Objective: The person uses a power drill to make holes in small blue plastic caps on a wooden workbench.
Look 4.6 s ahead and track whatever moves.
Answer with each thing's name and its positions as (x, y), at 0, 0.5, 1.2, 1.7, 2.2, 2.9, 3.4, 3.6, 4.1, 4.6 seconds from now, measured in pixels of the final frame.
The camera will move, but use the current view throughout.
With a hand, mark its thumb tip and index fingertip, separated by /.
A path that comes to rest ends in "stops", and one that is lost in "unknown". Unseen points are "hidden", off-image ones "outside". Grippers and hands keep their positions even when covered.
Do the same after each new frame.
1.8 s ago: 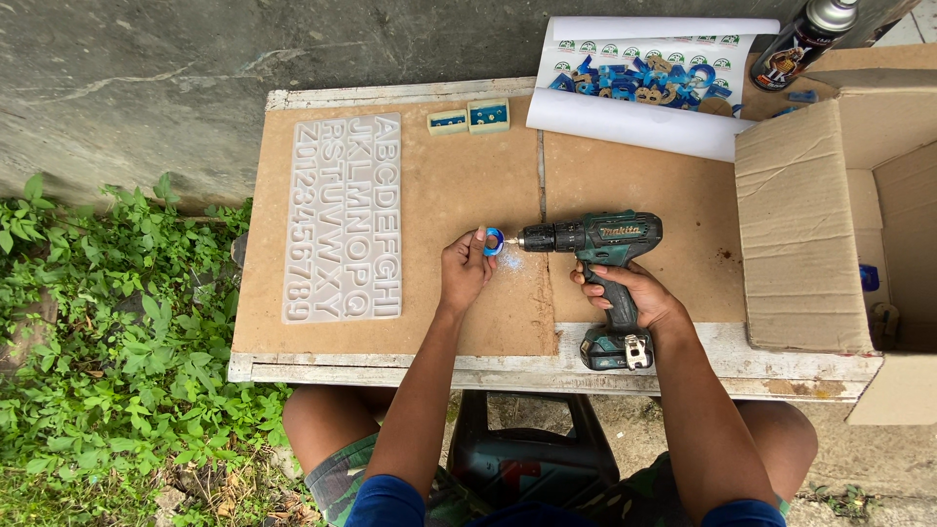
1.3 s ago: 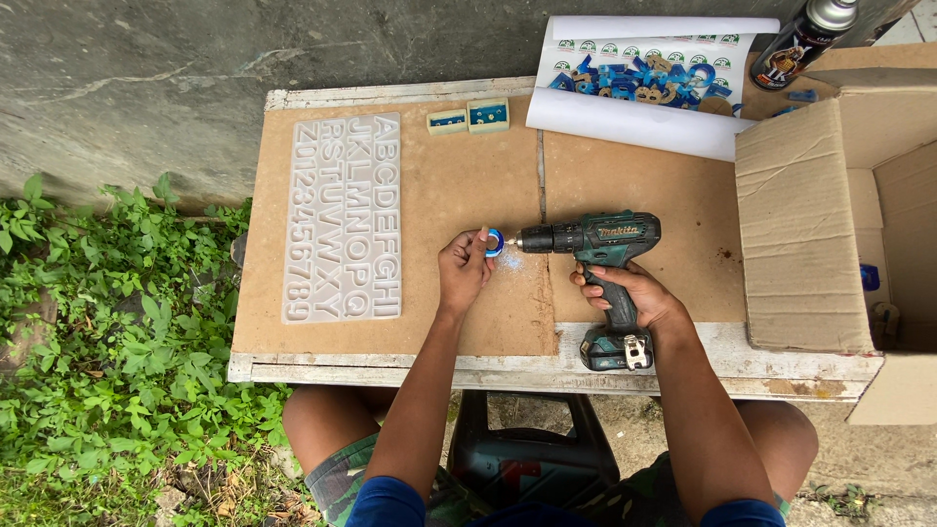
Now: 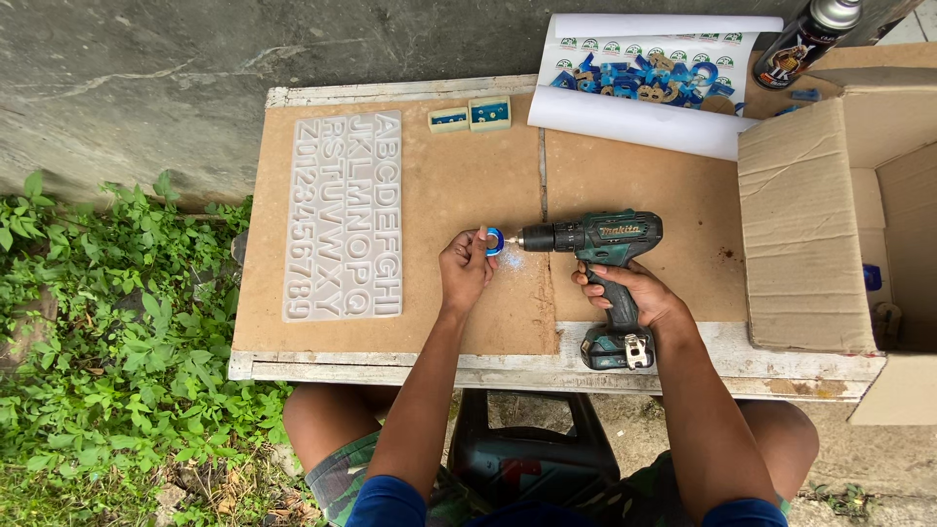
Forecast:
small blue plastic ring: (492, 242) (493, 240) (493, 241) (493, 242) (493, 242) (491, 240) (468, 235) (473, 237) (484, 234) (498, 242)
left hand: (481, 230)/(492, 241) (483, 230)/(494, 238) (484, 232)/(496, 238) (484, 231)/(493, 237) (484, 232)/(495, 241) (483, 231)/(493, 239) (452, 226)/(467, 234) (449, 216)/(480, 234) (532, 251)/(495, 228) (539, 247)/(510, 239)
right hand: (593, 270)/(580, 268) (592, 269)/(580, 267) (593, 272)/(582, 269) (592, 270)/(579, 268) (594, 271)/(580, 268) (593, 270)/(580, 267) (608, 254)/(587, 250) (604, 256)/(583, 251) stops

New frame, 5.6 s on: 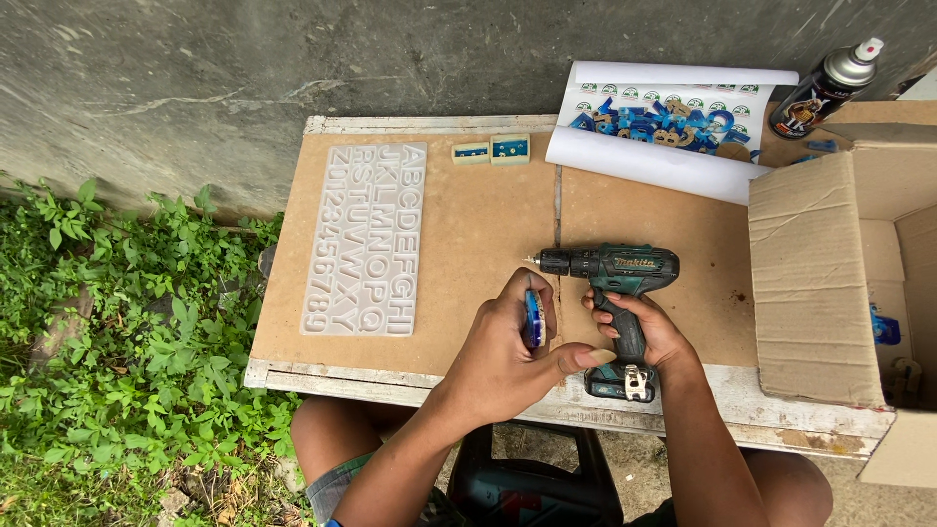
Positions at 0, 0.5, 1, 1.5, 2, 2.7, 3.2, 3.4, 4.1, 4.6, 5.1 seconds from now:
small blue plastic ring: (533, 318) (541, 339) (566, 371) (509, 274) (507, 283) (514, 275) (553, 290) (620, 296) hidden hidden hidden
left hand: (599, 352)/(548, 315) (603, 349)/(553, 345) (636, 398)/(590, 361) (545, 289)/(515, 272) (558, 307)/(520, 281) (541, 307)/(522, 267) (536, 318)/(546, 286) (514, 307)/(504, 325) (494, 295)/(495, 300) stops
right hand: (607, 297)/(593, 286) (605, 298)/(588, 291) (605, 298)/(587, 291) (597, 292)/(586, 288) (590, 283)/(586, 301) (574, 266)/(569, 253) (560, 289)/(553, 271) (625, 300)/(621, 272) (924, 319)/(883, 316) (646, 292)/(660, 275) (595, 308)/(639, 244)

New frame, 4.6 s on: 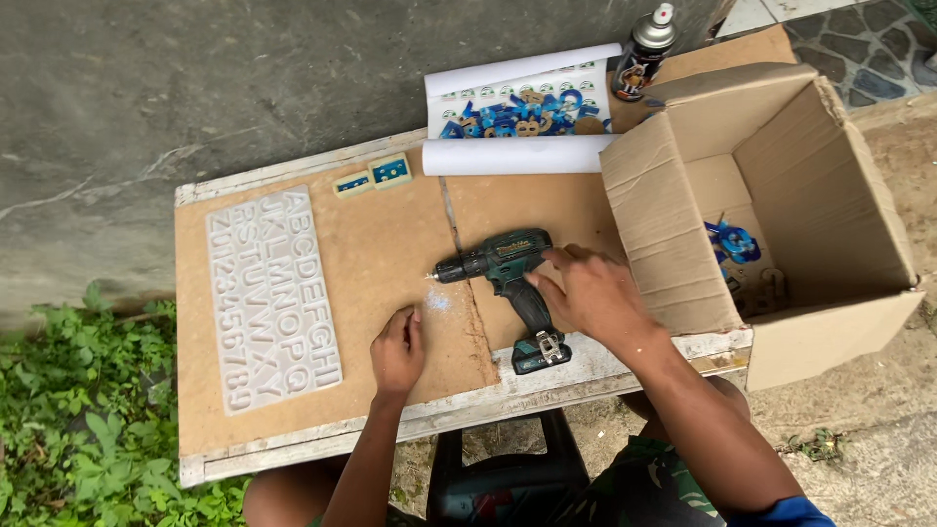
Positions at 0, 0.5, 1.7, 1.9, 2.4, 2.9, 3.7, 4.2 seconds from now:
teal and black cordless drill: (508, 269) (504, 267) (538, 251) stops
right hand: (536, 281)/(546, 260) (503, 305)/(525, 234) (491, 274)/(482, 237) (465, 269)/(454, 253) (464, 261)/(464, 258) stops

